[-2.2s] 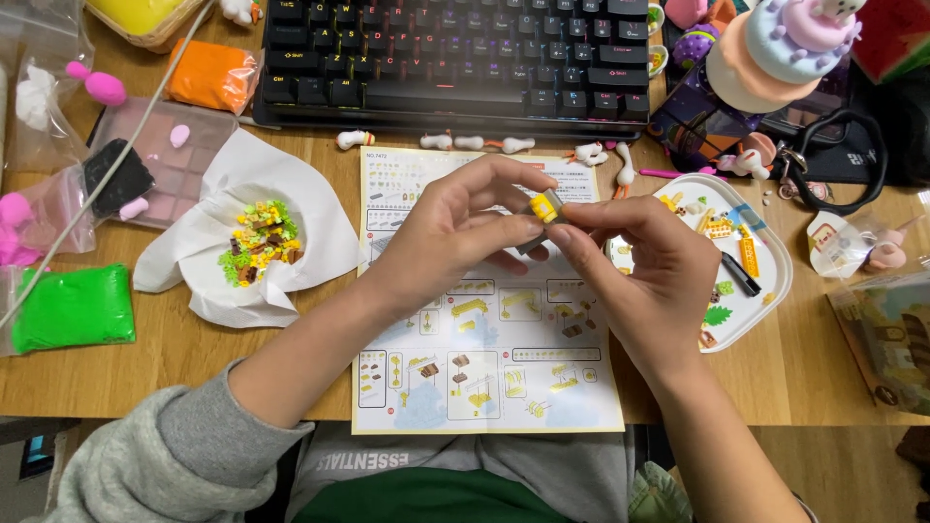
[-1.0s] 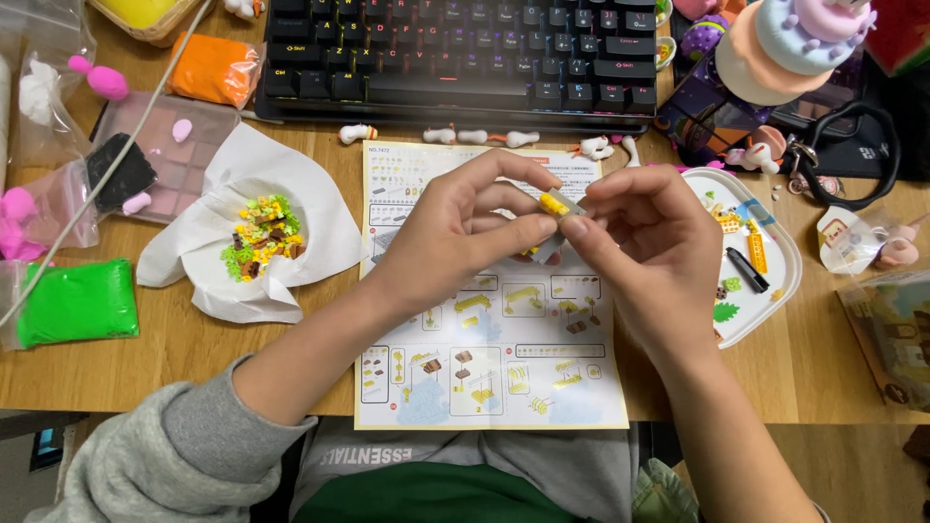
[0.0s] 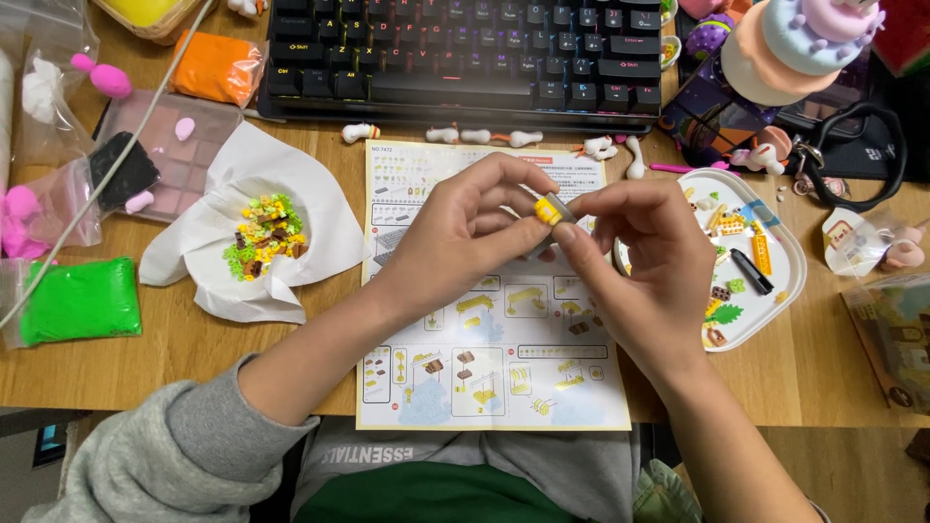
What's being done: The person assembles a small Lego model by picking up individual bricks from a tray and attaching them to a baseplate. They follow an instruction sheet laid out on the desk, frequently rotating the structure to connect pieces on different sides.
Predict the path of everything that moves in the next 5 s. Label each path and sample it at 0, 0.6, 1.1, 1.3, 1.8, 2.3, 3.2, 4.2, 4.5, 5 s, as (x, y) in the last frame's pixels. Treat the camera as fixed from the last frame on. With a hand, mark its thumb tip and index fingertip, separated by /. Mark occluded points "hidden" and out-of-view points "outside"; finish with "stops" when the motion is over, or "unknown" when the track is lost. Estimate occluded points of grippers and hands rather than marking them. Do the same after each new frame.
small yellow and grey Lego model: (552, 216) (544, 213) (509, 163) (499, 159) (504, 167) (510, 168) (515, 168) (517, 165) (519, 168) (525, 174)
left hand: (547, 224)/(550, 195) (532, 203)/(545, 194) (497, 159)/(510, 129) (466, 158)/(504, 128) (480, 162)/(513, 132) (487, 163)/(523, 138) (503, 158)/(525, 134) (502, 153)/(521, 127) (503, 157)/(526, 132) (512, 166)/(533, 133)
right hand: (562, 228)/(594, 208) (592, 203)/(583, 178) (542, 277)/(527, 265) (542, 312)/(531, 290) (556, 242)/(550, 231) (567, 148)/(559, 122) (563, 161)/(550, 153) (568, 153)/(558, 162) (566, 155)/(560, 162) (549, 165)/(551, 153)

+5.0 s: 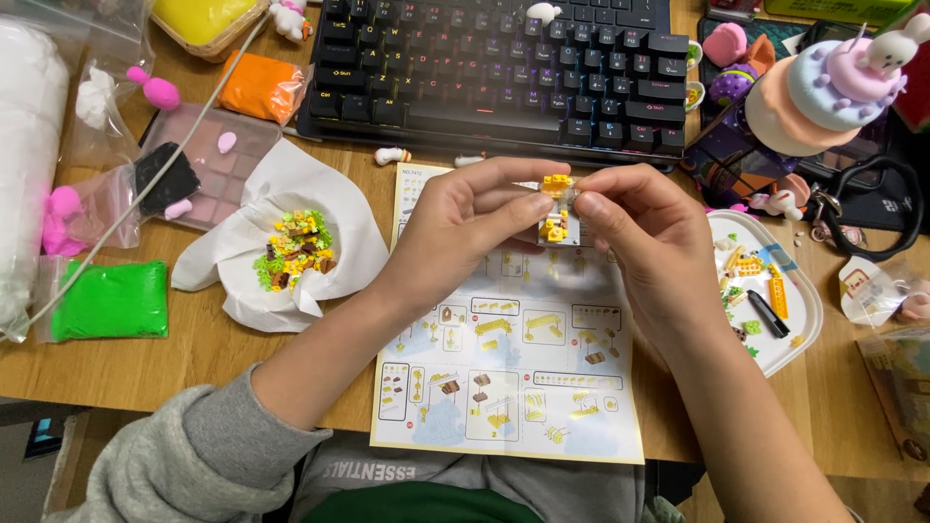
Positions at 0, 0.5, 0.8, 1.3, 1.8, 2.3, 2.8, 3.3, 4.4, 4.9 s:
small yellow and grey Lego model: (558, 209) (549, 207) (542, 213) (535, 210) (540, 217) (542, 215) (534, 207) (537, 213) (528, 203) (529, 202)
left hand: (548, 202)/(568, 170) (549, 203)/(562, 176) (546, 209)/(549, 195) (541, 215)/(533, 201) (545, 219)/(535, 207) (549, 220)/(544, 201) (541, 205)/(541, 186) (547, 216)/(536, 178) stops
right hand: (582, 202)/(584, 190) (568, 204)/(568, 196) (558, 214)/(564, 206) (561, 218)/(577, 199) (564, 219)/(576, 199) (568, 214)/(580, 194) (642, 252)/(648, 232) (648, 306)/(645, 293) (580, 206)/(579, 213) (561, 211)/(559, 215)

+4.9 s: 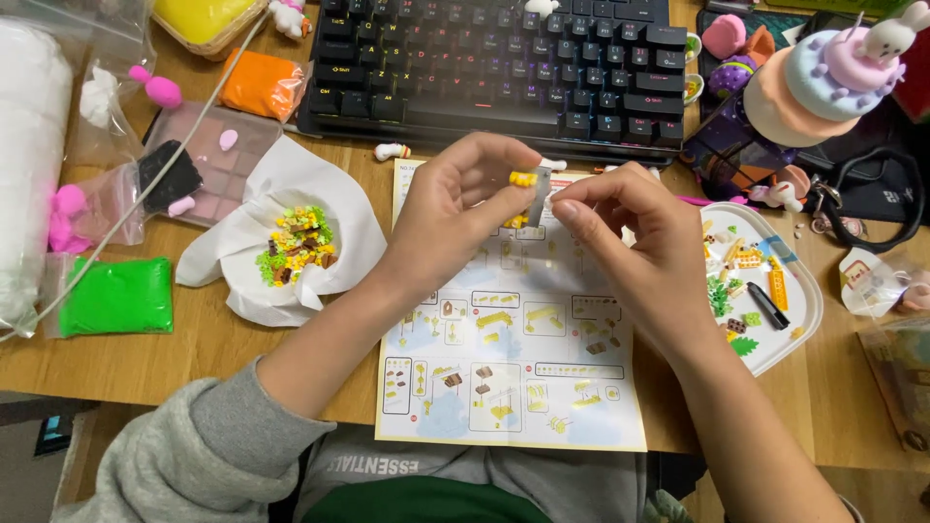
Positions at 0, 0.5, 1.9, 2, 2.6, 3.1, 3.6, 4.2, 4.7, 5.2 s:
small yellow and grey Lego model: (529, 195) (529, 190) (544, 193) (540, 194) (540, 186) (548, 181) (533, 167) (547, 194) (545, 178) (536, 186)
left hand: (538, 188)/(536, 166) (536, 193)/(523, 164) (540, 196)/(550, 158) (539, 193)/(545, 159) (538, 195)/(538, 154) (551, 207)/(542, 156) (545, 197)/(531, 148) (543, 208)/(556, 179) (540, 198)/(550, 163) (538, 194)/(537, 154)
right hand: (561, 203)/(559, 207) (540, 217)/(542, 217) (568, 192)/(584, 179) (559, 197)/(561, 192) (563, 205)/(569, 192) (585, 189)/(582, 184) (582, 192)/(559, 184) (569, 194)/(559, 193) (563, 194)/(559, 197) (555, 191)/(564, 184)

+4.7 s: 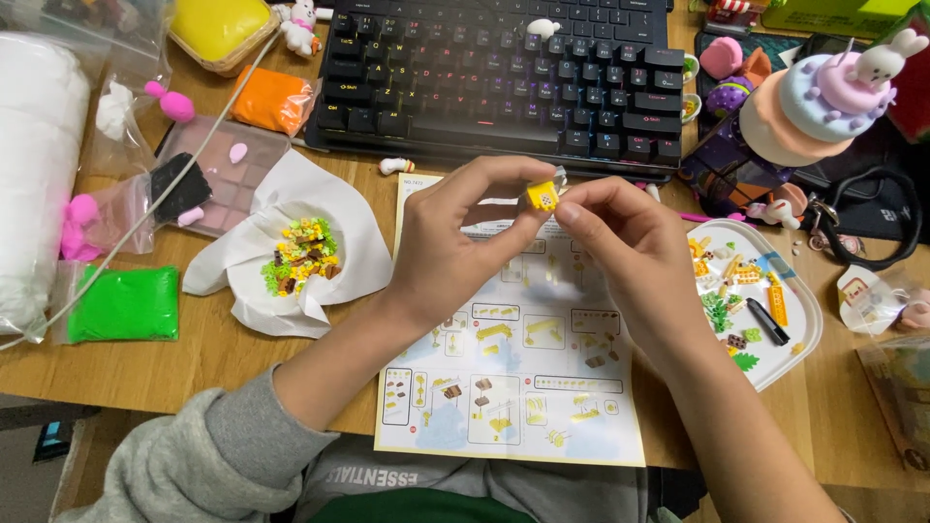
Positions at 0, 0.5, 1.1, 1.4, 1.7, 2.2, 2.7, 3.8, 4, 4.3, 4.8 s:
small yellow and grey Lego model: (545, 193) (536, 201) (543, 202) (545, 202) (545, 206) (537, 217) (532, 214) (542, 224) (544, 229) (548, 228) (541, 232)
left hand: (540, 212)/(549, 178) (538, 208)/(537, 170) (537, 205)/(546, 164) (540, 209)/(550, 166) (545, 216)/(551, 175) (543, 221)/(551, 177) (535, 217)/(546, 173) (546, 230)/(548, 170) (545, 236)/(546, 174) (548, 227)/(547, 167) (535, 232)/(559, 185)
right hand: (562, 209)/(559, 211) (554, 206)/(563, 198) (563, 202)/(566, 196) (561, 205)/(575, 200) (554, 215)/(558, 195) (567, 213)/(556, 210) (589, 196)/(563, 198) (595, 198)/(574, 193) (593, 199)/(573, 197) (582, 213)/(561, 201) (553, 258)/(554, 217)

